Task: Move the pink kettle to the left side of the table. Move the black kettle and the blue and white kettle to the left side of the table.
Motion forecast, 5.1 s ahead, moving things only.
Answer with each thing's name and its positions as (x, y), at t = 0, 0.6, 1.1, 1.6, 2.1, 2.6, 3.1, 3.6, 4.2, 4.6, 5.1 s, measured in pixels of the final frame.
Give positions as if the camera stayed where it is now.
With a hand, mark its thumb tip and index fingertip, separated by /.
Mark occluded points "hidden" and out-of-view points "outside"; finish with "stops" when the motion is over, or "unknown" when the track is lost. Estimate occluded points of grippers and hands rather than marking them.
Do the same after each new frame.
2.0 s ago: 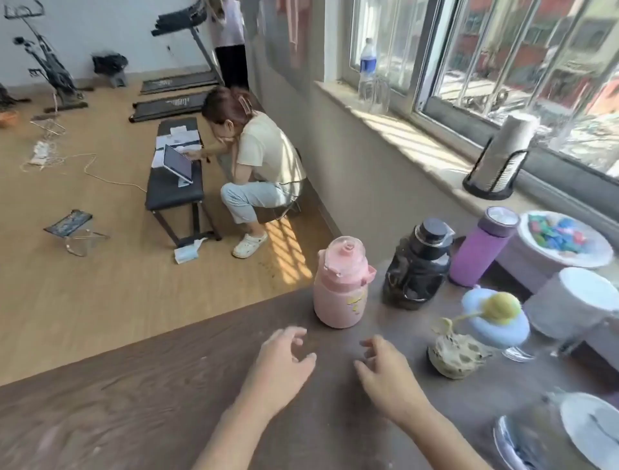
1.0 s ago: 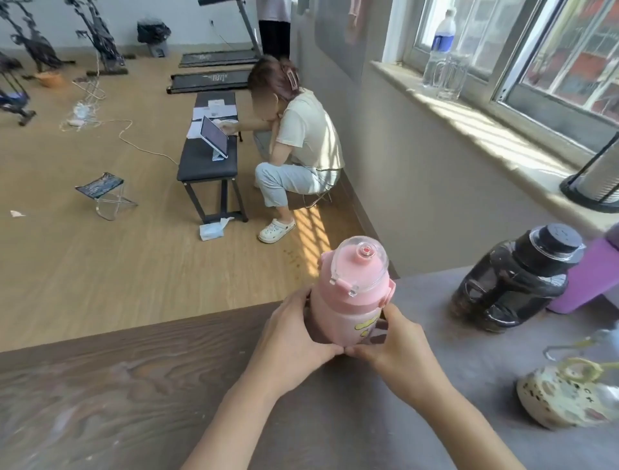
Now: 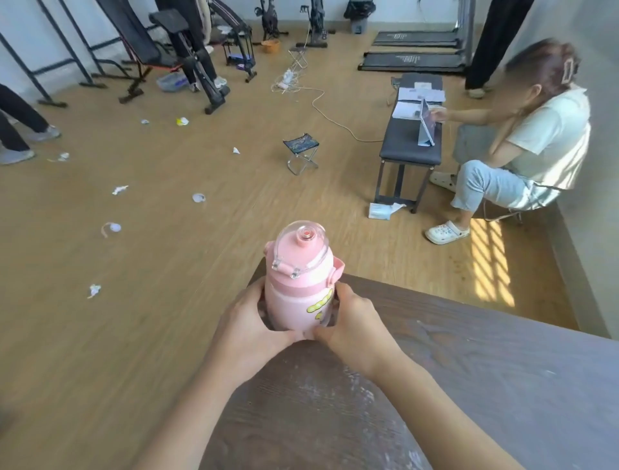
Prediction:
blue and white kettle with yellow cap: outside outside outside outside outside outside outside (505, 461) (249, 390) (250, 387) (253, 400)
left hand: (312, 339)/(294, 298) (302, 344)/(287, 303) (456, 420)/(454, 406) outside outside outside outside outside outside outside outside
right hand: (311, 331)/(325, 301) (316, 334)/(328, 292) (523, 422)/(527, 407) outside outside outside outside outside (240, 442)/(279, 387) (240, 437)/(280, 380) outside/(319, 395)

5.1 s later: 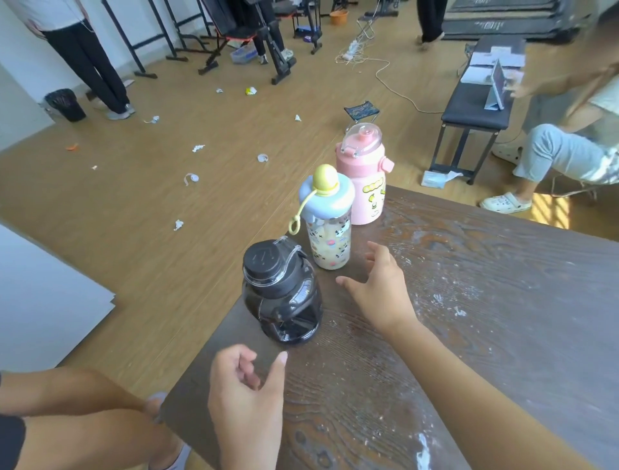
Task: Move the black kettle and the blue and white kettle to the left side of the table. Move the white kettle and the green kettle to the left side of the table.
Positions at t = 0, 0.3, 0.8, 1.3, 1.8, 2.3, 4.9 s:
white kettle with gray flip lid: outside outside outside outside outside outside (236, 402)
green kettle: hidden hidden hidden hidden hidden outside (426, 175)
left hand: (289, 358)/(266, 359) (411, 391)/(412, 387) outside outside outside outside (344, 432)/(320, 424)
right hand: (340, 278)/(370, 242) (446, 319)/(476, 290) outside outside unknown

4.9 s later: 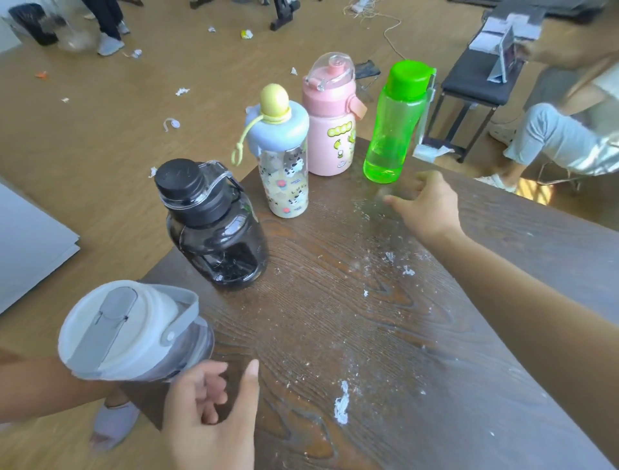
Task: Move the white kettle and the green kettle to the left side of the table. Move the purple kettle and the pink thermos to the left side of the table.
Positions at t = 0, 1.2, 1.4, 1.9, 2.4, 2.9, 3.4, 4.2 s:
translucent purple kettle: hidden hidden hidden outside outside (380, 272) (326, 270) (336, 274)
pink thermos: hidden hidden hidden hidden outside (489, 213) (385, 181) (380, 189)
left hand: (252, 369)/(232, 361) outside unknown
right hand: (385, 195)/(418, 178) outside unknown

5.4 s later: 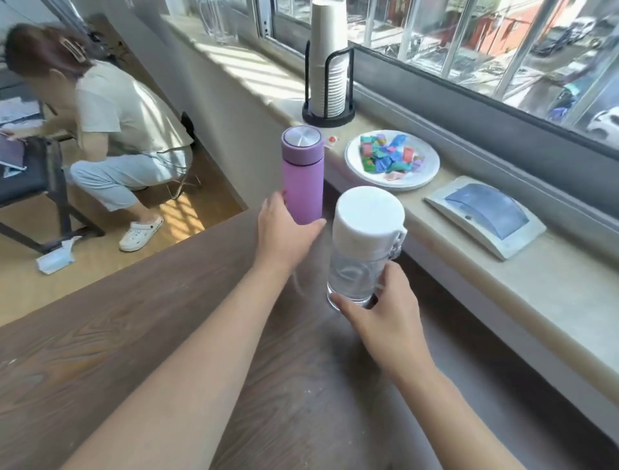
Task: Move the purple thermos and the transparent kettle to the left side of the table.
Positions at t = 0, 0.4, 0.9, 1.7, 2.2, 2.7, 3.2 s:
purple thermos: (303, 176) (298, 178) outside hidden hidden hidden hidden
transparent kettle with white lid: (364, 249) (360, 256) (179, 394) hidden hidden hidden hidden
left hand: (325, 218)/(290, 193) (315, 209)/(282, 189) (44, 416)/outside unknown
right hand: (335, 299)/(360, 269) (331, 307)/(352, 272) outside/(166, 425) unknown

